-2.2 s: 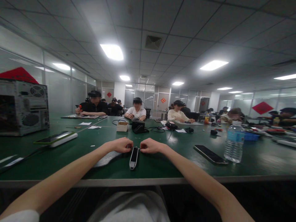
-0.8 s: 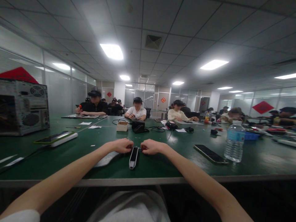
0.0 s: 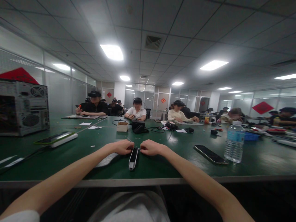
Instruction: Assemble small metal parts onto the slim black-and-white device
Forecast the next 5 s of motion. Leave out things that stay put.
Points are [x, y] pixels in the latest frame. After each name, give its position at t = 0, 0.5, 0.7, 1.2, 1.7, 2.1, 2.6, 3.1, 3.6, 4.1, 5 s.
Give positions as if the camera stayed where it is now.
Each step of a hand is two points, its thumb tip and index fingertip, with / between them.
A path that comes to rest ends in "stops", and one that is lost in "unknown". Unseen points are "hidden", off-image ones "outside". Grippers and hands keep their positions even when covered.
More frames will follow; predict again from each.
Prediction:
right hand: [141, 152]/[142, 152] [142, 146]/[144, 146] [152, 141]/[152, 140] [155, 144]/[152, 142] [153, 145]/[150, 144] [150, 148]/[148, 148] [150, 150]/[147, 149] [150, 151]/[147, 149] [146, 154]/[144, 152] [148, 152]/[144, 153] [147, 149]/[145, 149]

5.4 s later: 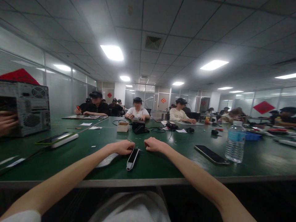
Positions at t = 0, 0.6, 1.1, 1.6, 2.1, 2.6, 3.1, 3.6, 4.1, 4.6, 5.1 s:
right hand: [148, 149]/[146, 148] [147, 147]/[143, 147] [144, 147]/[141, 148] [144, 149]/[141, 150] [148, 145]/[145, 146] [151, 143]/[150, 144] [144, 147]/[142, 147] [142, 150]/[139, 150] [142, 149]/[139, 150] [143, 150]/[139, 151] [142, 153]/[140, 152]

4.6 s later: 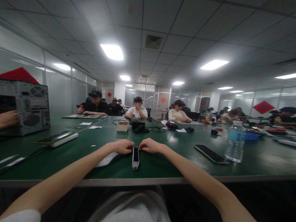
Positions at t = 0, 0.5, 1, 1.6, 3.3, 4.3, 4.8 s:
right hand: [143, 149]/[139, 150] [142, 153]/[140, 151] [141, 157]/[140, 157] [140, 151]/[140, 150] [158, 141]/[156, 138] [154, 146]/[152, 145] [149, 141]/[148, 144]

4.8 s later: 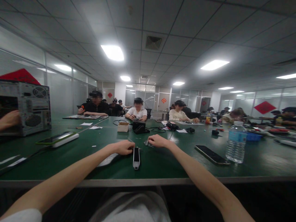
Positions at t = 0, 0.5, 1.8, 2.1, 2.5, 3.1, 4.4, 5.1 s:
small silver metal bracket: [148, 143] [144, 147] [140, 145] [140, 145] [141, 149] stops
right hand: [149, 142]/[149, 144] [145, 145]/[143, 146] [143, 144]/[139, 145] [143, 145]/[140, 145] [143, 153]/[141, 149] [143, 154]/[140, 151] [144, 151]/[141, 151] [144, 151]/[142, 149]

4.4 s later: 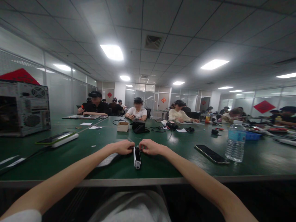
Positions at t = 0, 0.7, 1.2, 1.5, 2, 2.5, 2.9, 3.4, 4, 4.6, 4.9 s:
small silver metal bracket: [140, 148] [140, 147] [140, 147] [140, 149] [141, 148] [141, 147] [142, 146] [142, 145] [143, 147] [144, 145] [143, 142]
right hand: [144, 151]/[141, 150] [144, 151]/[142, 148] [144, 151]/[142, 150] [146, 153]/[143, 152] [144, 155]/[141, 153] [145, 147]/[142, 148] [144, 147]/[142, 147] [145, 143]/[142, 143] [145, 142]/[142, 142] [147, 145]/[144, 146] [146, 142]/[143, 139]

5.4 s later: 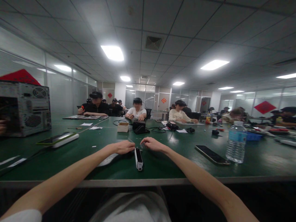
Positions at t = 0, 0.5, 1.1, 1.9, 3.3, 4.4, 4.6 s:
right hand: [146, 144]/[141, 145] [144, 144]/[140, 147] [145, 145]/[141, 146] [147, 146]/[144, 147] [145, 150]/[144, 149] stops

